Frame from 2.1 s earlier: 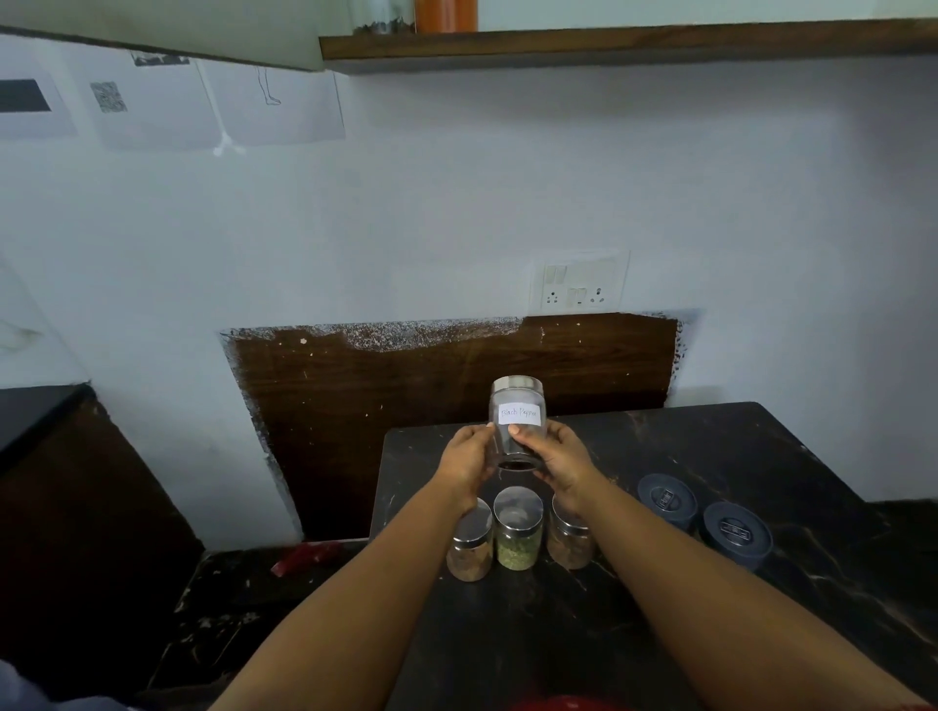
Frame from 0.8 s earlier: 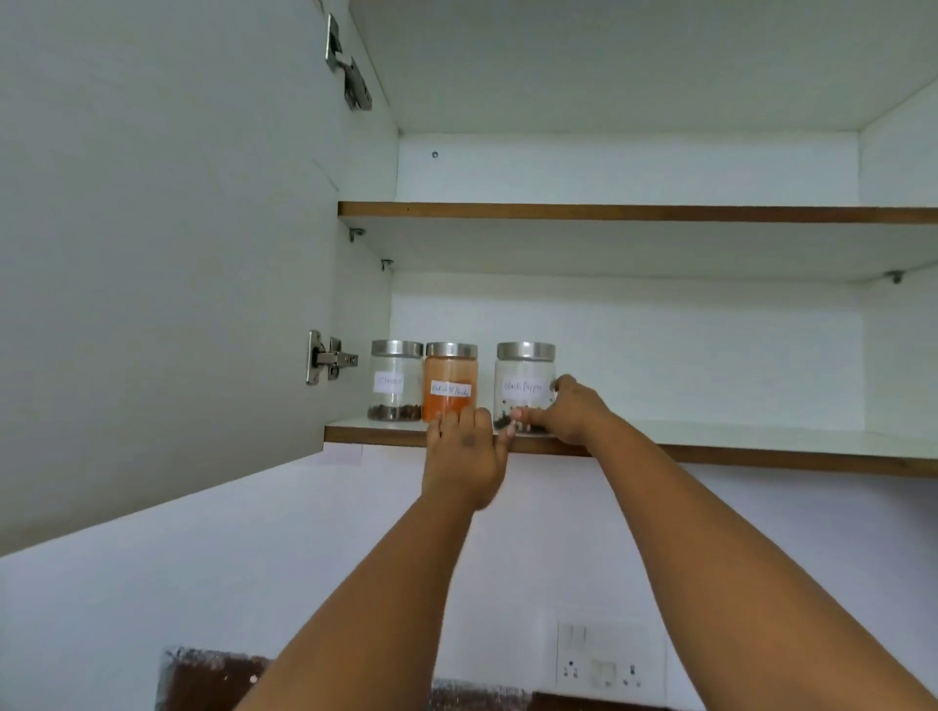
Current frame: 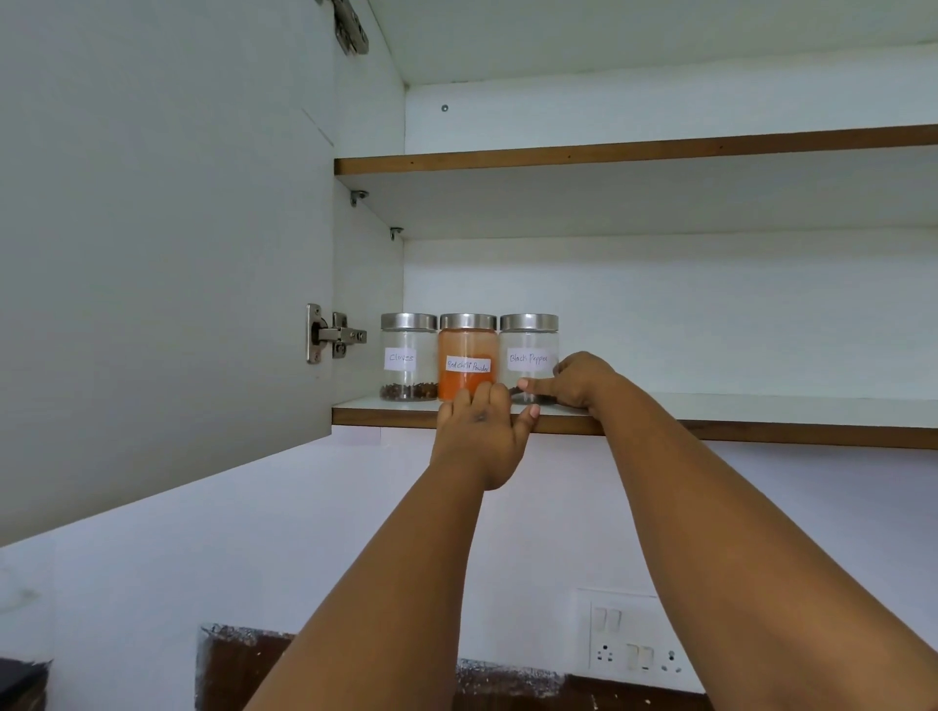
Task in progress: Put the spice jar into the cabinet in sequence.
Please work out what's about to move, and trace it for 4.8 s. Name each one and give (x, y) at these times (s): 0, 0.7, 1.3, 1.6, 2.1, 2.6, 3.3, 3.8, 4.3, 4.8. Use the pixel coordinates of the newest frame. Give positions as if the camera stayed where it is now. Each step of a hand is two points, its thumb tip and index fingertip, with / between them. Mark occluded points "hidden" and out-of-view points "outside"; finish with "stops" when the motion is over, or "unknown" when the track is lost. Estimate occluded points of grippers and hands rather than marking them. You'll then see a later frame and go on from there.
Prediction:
left hand: (528, 403)/(505, 403) (527, 402)/(502, 401) (528, 405)/(500, 402) (531, 422)/(495, 397) (539, 663)/(505, 558) outside outside outside unknown
right hand: (515, 382)/(552, 382) (514, 383)/(552, 370) (516, 398)/(576, 343) (539, 394)/(567, 410) (544, 662)/(604, 598) outside outside outside outside unknown

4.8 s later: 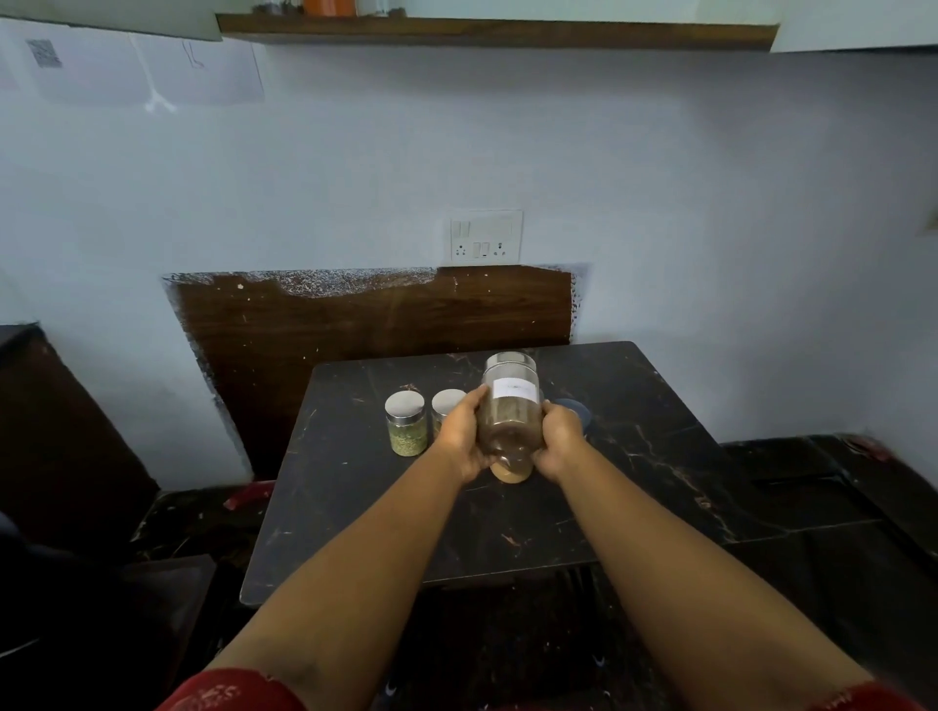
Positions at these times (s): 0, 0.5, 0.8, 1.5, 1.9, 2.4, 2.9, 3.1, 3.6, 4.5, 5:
steel-lidded cinnamon jar: (510, 405) (515, 408) (502, 394) (488, 227) (480, 28) outside outside outside stops
left hand: (488, 391)/(507, 403) (492, 392)/(510, 400) (482, 381)/(497, 394) (473, 227)/(452, 231) (467, 37)/(455, 35) outside (423, 10)/(402, 15) (421, 9)/(401, 12) (422, 10)/(402, 15) (427, 43)/(399, 2) (424, 264)/(402, 255)
right hand: (538, 403)/(517, 409) (544, 410)/(526, 409) (522, 389)/(514, 400) (465, 247)/(505, 234) (457, 59)/(501, 35) (430, 1)/outside (419, 12)/(462, 9) (415, 7)/(462, 5) (424, 12)/(457, 17) (442, 6)/(458, 16) (454, 233)/(472, 235)

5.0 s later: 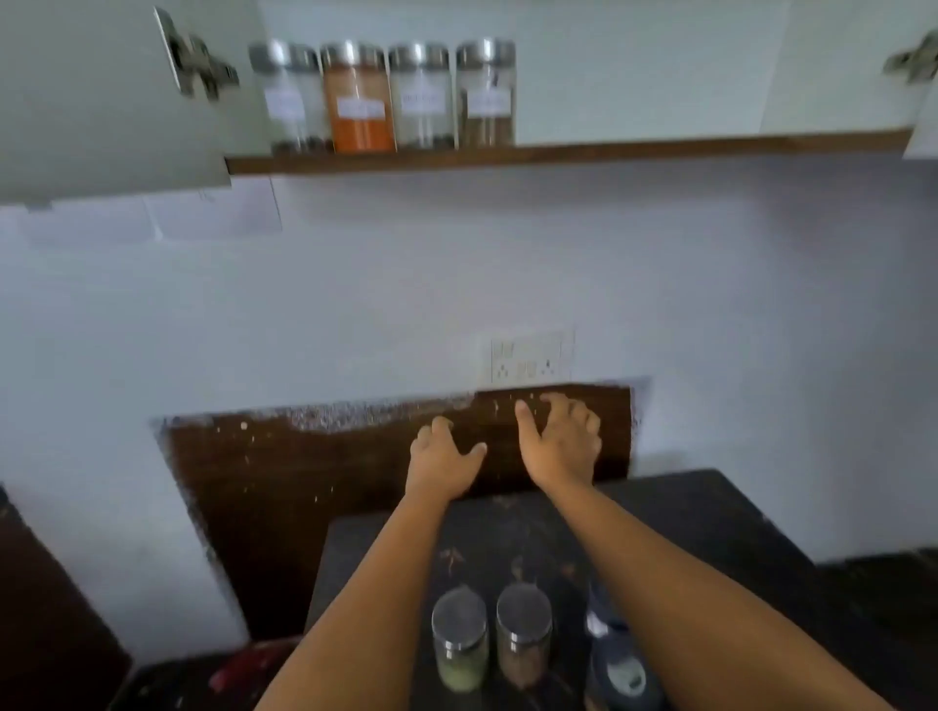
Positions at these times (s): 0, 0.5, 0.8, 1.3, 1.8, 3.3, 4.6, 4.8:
steel-lidded jar of green fennel: (460, 639) (460, 639) (458, 656) (449, 588) (467, 549) (492, 537) (574, 501) (564, 492)
left hand: (483, 443)/(450, 425) (457, 646)/(432, 612) (447, 684)/(427, 651) (464, 638)/(418, 577) (421, 551)/(460, 554) (469, 509)/(498, 530) (560, 479)/(590, 493) (553, 477)/(581, 488)
right hand: (523, 403)/(541, 398) (464, 644)/(482, 580) (446, 682)/(458, 593) (427, 542)/(454, 556) (469, 510)/(435, 537) (512, 496)/(471, 522) (572, 519)/(586, 490) (565, 526)/(586, 478)

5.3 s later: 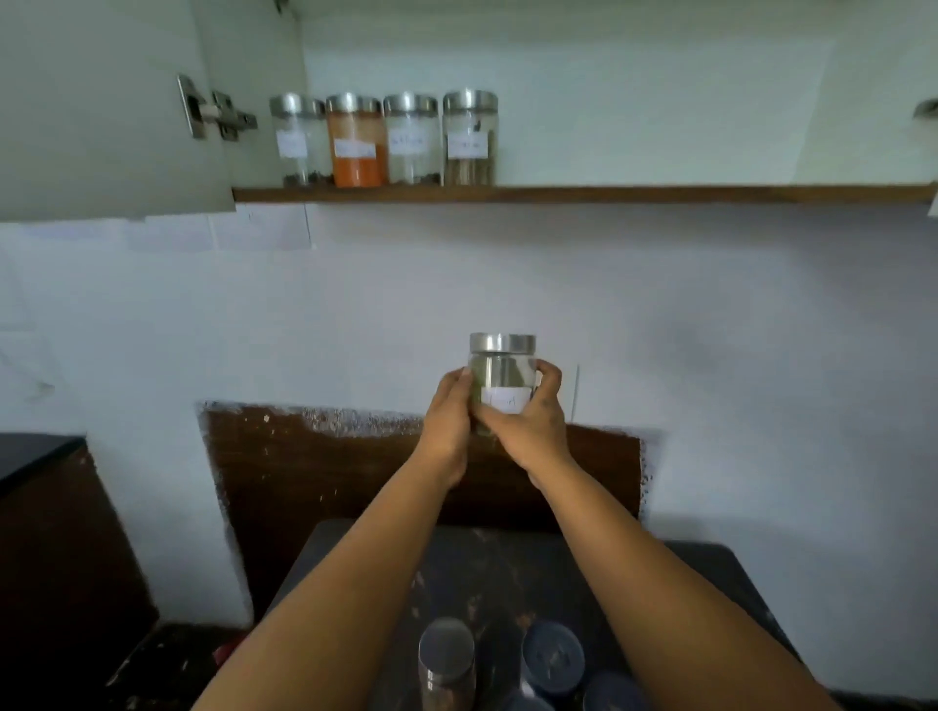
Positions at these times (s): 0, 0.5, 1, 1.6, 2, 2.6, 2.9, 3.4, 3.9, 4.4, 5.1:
steel-lidded jar of green fennel: (503, 381) (544, 128) (534, 133) stops
steel-lidded cinnamon jar: (447, 664) (447, 664) (447, 664) (447, 664) (447, 664) (447, 664) (448, 647) (435, 627) (476, 576) (502, 577) (538, 551)
left hand: (469, 374)/(490, 375) (486, 162)/(467, 159) (484, 174)/(466, 168) (482, 172)/(465, 167) (483, 176)/(463, 163) (474, 489)/(452, 467) (424, 629)/(408, 604) (382, 605)/(392, 631) (451, 550)/(483, 579) (476, 543)/(511, 574) (513, 530)/(542, 557)
right hand: (468, 400)/(527, 361) (502, 151)/(573, 106) (505, 169)/(565, 141) (517, 169)/(577, 123) (527, 159)/(554, 161) (487, 485)/(501, 475) (431, 661)/(453, 588) (424, 578)/(440, 579) (462, 524)/(475, 548) (489, 533)/(503, 556) (561, 526)/(542, 540)

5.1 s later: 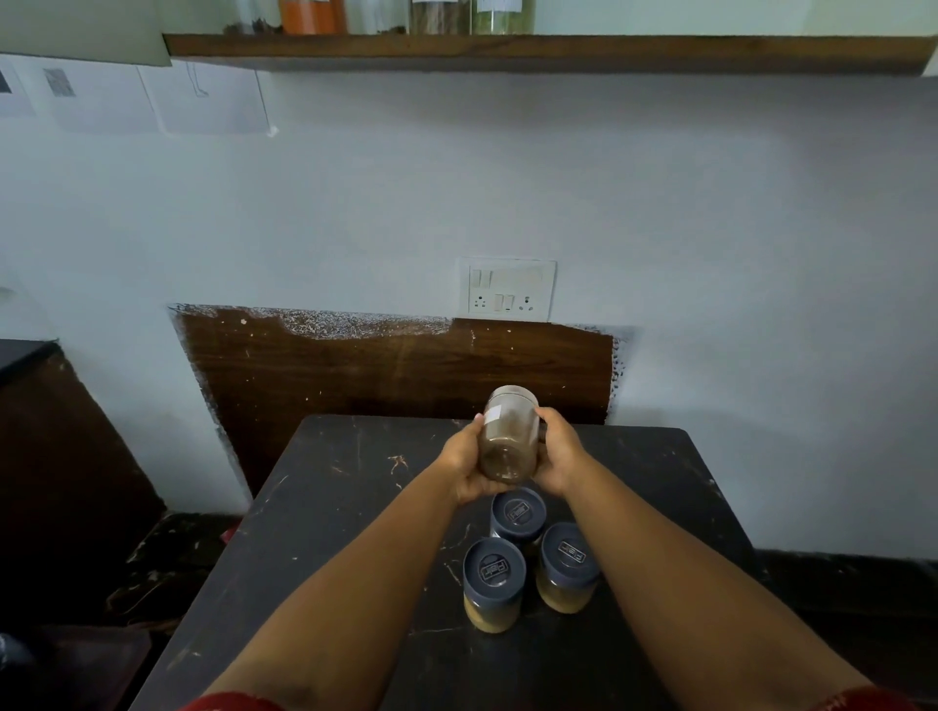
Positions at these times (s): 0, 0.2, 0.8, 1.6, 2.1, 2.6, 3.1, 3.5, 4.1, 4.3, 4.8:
steel-lidded cinnamon jar: (509, 434) (519, 425) (531, 414) (585, 86) outside outside stops
grey-lidded jar of tan powder: (494, 583) (494, 583) (494, 583) (494, 583) (494, 583) (494, 583) (494, 583) (494, 583) (488, 582) (491, 587) (494, 544)
left hand: (485, 414)/(511, 437) (514, 409)/(504, 420) (512, 421)/(505, 411) (545, 109)/(538, 78) (500, 41)/(476, 46) (500, 45)/(476, 46) (498, 75)/(483, 21) (500, 360)/(471, 328) (472, 539)/(462, 553) (475, 545)/(474, 560) (446, 495)/(480, 526)
right hand: (530, 410)/(513, 425) (533, 393)/(510, 414) (524, 415)/(522, 418) (546, 138)/(616, 89) (553, 26)/outside (538, 33)/outside (550, 46)/outside (549, 338)/(560, 330) (470, 570)/(485, 532) (469, 582)/(485, 536) (469, 531)/(494, 473)

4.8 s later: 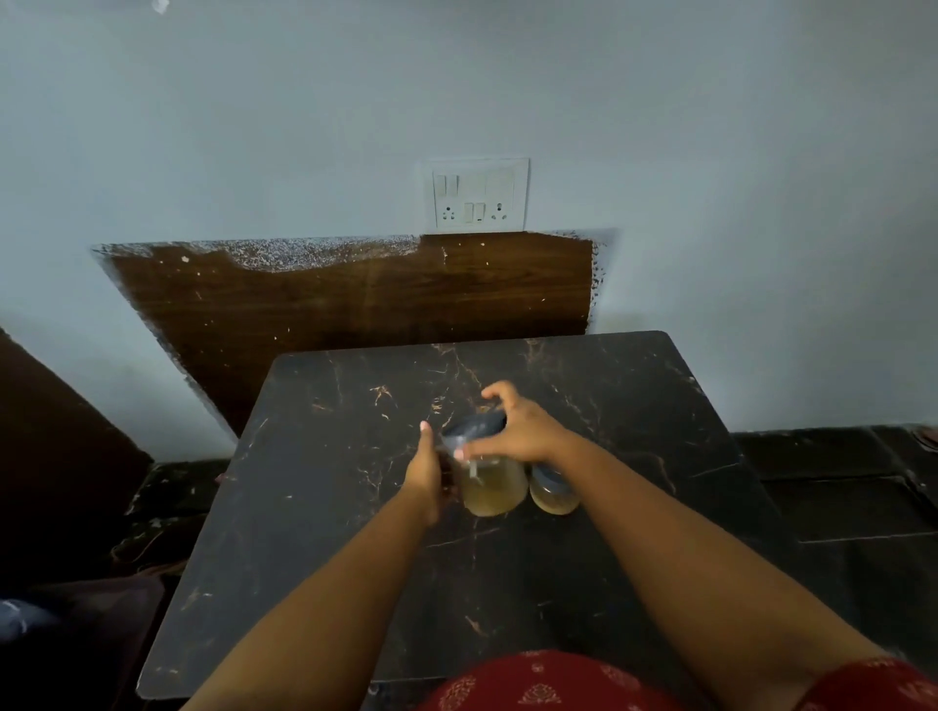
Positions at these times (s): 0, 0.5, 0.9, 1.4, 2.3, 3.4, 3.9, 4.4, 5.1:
grey-lidded jar of tan powder: (485, 463) (448, 398) (426, 406) (530, 206) outside hidden hidden hidden outside
grey-lidded jar of yellow-brown powder: (554, 490) (554, 490) (554, 490) (554, 490) hidden (549, 465) (504, 435) (450, 423) (554, 251)
left hand: (432, 422)/(470, 447) (414, 401)/(437, 409) (397, 387)/(434, 399) (502, 222)/(503, 211) outside (501, 428)/(474, 384) (458, 435)/(469, 456) (449, 398)/(471, 408) (525, 235)/(551, 255)
right hand: (459, 455)/(479, 395) (474, 358)/(454, 384) (419, 392)/(432, 393) (503, 251)/(561, 205) outside (527, 484)/(574, 430) (527, 402)/(584, 400) (504, 384)/(519, 400) (518, 296)/(588, 256)

